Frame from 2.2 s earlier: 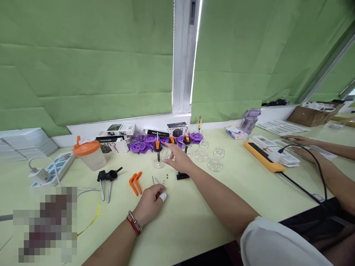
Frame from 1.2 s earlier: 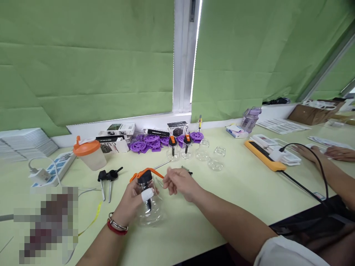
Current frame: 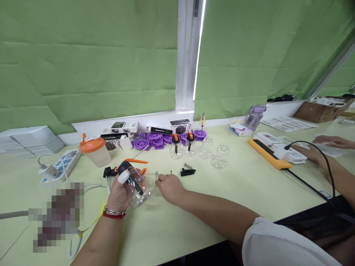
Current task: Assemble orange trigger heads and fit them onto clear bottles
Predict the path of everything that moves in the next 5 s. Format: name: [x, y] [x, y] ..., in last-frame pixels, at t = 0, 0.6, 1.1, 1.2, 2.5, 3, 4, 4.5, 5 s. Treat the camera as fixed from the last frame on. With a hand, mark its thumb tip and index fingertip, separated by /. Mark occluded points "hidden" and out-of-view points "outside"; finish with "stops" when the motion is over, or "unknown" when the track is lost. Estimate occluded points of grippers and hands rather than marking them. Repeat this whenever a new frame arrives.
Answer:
clear plastic bottle: [139, 191] [142, 200] [150, 217] [150, 217] [146, 213] [145, 211] stops
black sprayer head with metal spout: [125, 169] [136, 172] [149, 182] [149, 181] [147, 180] [145, 178] [141, 176] stops
orange trigger lever: [136, 161] [148, 167] [161, 180] [161, 181] [159, 179] [157, 178] [154, 175] stops
black pump tube: [137, 187] [141, 194] [150, 210] [150, 209] [147, 207] [146, 205] stops
small brass nozzle tip: [148, 146] [162, 155] [176, 173] [176, 173] [174, 171] [175, 171] hidden hidden [172, 174]
left hand: [130, 170]/[135, 171] [140, 174]/[139, 165] [155, 183]/[156, 177] [155, 182]/[156, 177] [153, 179]/[154, 175] [151, 178]/[151, 174] [145, 176]/[147, 171] stops
right hand: [164, 187]/[161, 187] [164, 166]/[162, 175] [174, 168]/[179, 178] [173, 168]/[178, 178] [174, 167]/[176, 175] [175, 172]/[175, 173] [171, 185]/[170, 185] [166, 184]/[164, 180] [174, 185]/[174, 187]

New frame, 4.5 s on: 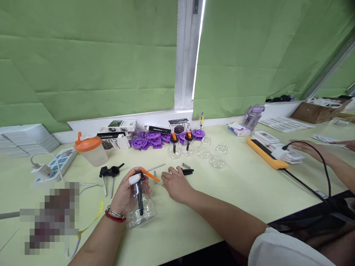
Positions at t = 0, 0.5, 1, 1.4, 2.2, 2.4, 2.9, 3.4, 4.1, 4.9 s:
clear plastic bottle: [141, 210] [141, 209] [140, 209] [152, 201] [161, 183] [158, 182] [161, 185] [161, 186] [217, 168] [209, 155]
black sprayer head with metal spout: [137, 177] [137, 177] [137, 176] [138, 175] [138, 185] stops
orange trigger lever: [150, 175] [151, 175] [151, 175] [149, 168] [142, 169] [140, 166] [144, 168] [143, 167] [140, 166] [143, 167]
black pump tube: [140, 203] [141, 203] [141, 203] [149, 195] [159, 183] [157, 181] [158, 185] [158, 183] stops
left hand: [142, 176]/[144, 171] [143, 176]/[144, 171] [143, 175]/[144, 171] [135, 170]/[140, 167] [142, 172]/[142, 181] [139, 169]/[141, 180] [143, 170]/[143, 180] [141, 170]/[142, 178] [138, 169]/[138, 178] [140, 169]/[141, 180]
right hand: [164, 184]/[162, 180] [172, 185]/[172, 187] [169, 179]/[169, 183] [161, 202]/[152, 194] [170, 176]/[167, 166] [167, 197]/[165, 165] [169, 175]/[164, 172] [166, 201]/[162, 174] [214, 178]/[221, 165] [204, 162]/[217, 150]

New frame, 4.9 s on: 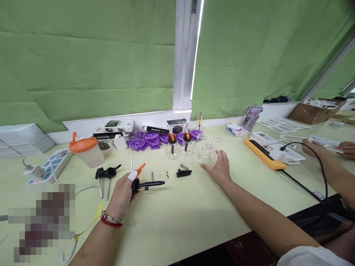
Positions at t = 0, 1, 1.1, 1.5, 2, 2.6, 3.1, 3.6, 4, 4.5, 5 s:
black sprayer head with metal spout: [135, 185] [157, 188] [157, 187] [156, 187] [154, 188] stops
orange trigger lever: [140, 168] [162, 203] stops
black pump tube: [155, 183] [172, 186] [170, 186] [169, 185] stops
left hand: [137, 171]/[138, 182] [159, 196]/[159, 178] [162, 195]/[162, 188] [161, 189]/[154, 181] [159, 190]/[155, 194] stops
right hand: [203, 163]/[216, 151] [175, 185]/[178, 193] [173, 187]/[176, 194] [171, 185]/[170, 182] [167, 187]/[165, 180] [167, 187]/[165, 185] stops

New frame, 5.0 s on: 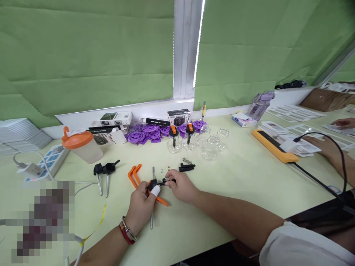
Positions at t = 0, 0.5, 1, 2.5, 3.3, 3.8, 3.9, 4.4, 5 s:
black sprayer head with metal spout: [153, 184] [153, 184] [153, 189] [147, 192] [146, 190] [146, 190] [146, 190] hidden hidden
orange trigger lever: [161, 201] [162, 201] [161, 207] [158, 209] hidden hidden hidden [160, 210] [160, 210]
black pump tube: [168, 180] [169, 180] [174, 186] [182, 181] [188, 179] stops
small metal spring: hidden hidden hidden hidden [179, 184] [180, 181] [179, 181] [175, 177] [178, 177]
thin metal piston rod: hidden hidden [163, 185] [156, 183] hidden hidden hidden hidden hidden
left hand: [159, 187]/[154, 191] [160, 186]/[155, 189] [160, 190]/[153, 190] [150, 195]/[147, 189] [168, 185]/[172, 190] [170, 179]/[172, 185] [168, 179]/[171, 185] [163, 178]/[166, 185] [171, 178]/[173, 183]
right hand: [168, 183]/[166, 179] [168, 182]/[167, 179] [173, 186]/[172, 188] [186, 179]/[183, 178] [190, 176]/[188, 174] [190, 175]/[189, 174] [190, 175]/[189, 174] [189, 177]/[187, 175] [181, 178]/[176, 175]

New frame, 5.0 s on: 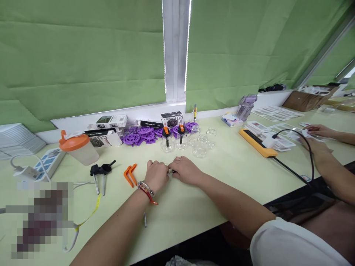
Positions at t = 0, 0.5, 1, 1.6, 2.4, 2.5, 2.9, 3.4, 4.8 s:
black sprayer head with metal spout: hidden hidden hidden [145, 185] [143, 187] [144, 187] [146, 185] [149, 184] [130, 169]
orange trigger lever: [154, 202] [154, 202] [154, 202] [155, 202] [152, 201] [151, 203] [148, 207] [139, 205] [130, 184]
small metal spring: [170, 171] [175, 154] hidden hidden [178, 160] stops
thin metal piston rod: hidden hidden hidden hidden [150, 179] [151, 180] [156, 181] [156, 185] hidden
left hand: [164, 174]/[166, 179] [164, 172]/[165, 171] [162, 177]/[165, 176] [159, 178]/[162, 177] [147, 189]/[142, 191] [147, 191]/[143, 191] [148, 192]/[150, 180] [152, 191]/[150, 178] [134, 174]/[132, 169]
right hand: [174, 174]/[170, 172] [176, 158]/[172, 152] [176, 158]/[173, 154] [179, 156]/[176, 159] [178, 157]/[177, 156] [179, 155]/[177, 154] [159, 185]/[164, 190] [154, 188]/[160, 197] [140, 164]/[138, 170]

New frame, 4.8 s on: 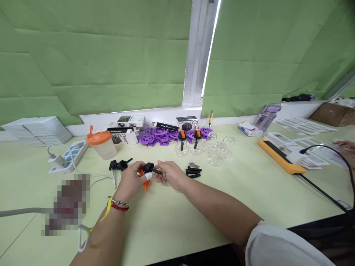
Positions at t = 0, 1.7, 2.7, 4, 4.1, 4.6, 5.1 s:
black sprayer head with metal spout: [148, 168] [105, 164] [112, 167] stops
orange trigger lever: [146, 183] [148, 169] stops
clear spray bottle with orange trigger: [196, 143] [196, 143] [204, 133] [155, 208] [155, 207] [154, 206] [152, 201]
left hand: [151, 174]/[148, 168] [116, 176]/[116, 171] [144, 164]/[141, 152] [154, 189]/[163, 177] [154, 189]/[162, 176] [154, 187]/[163, 176] [149, 178]/[156, 171]
right hand: [157, 164]/[154, 170] [185, 162]/[184, 162] [201, 128]/[201, 118] [176, 169]/[178, 171] [177, 165]/[180, 174] [177, 164]/[179, 173] [183, 174]/[182, 180]

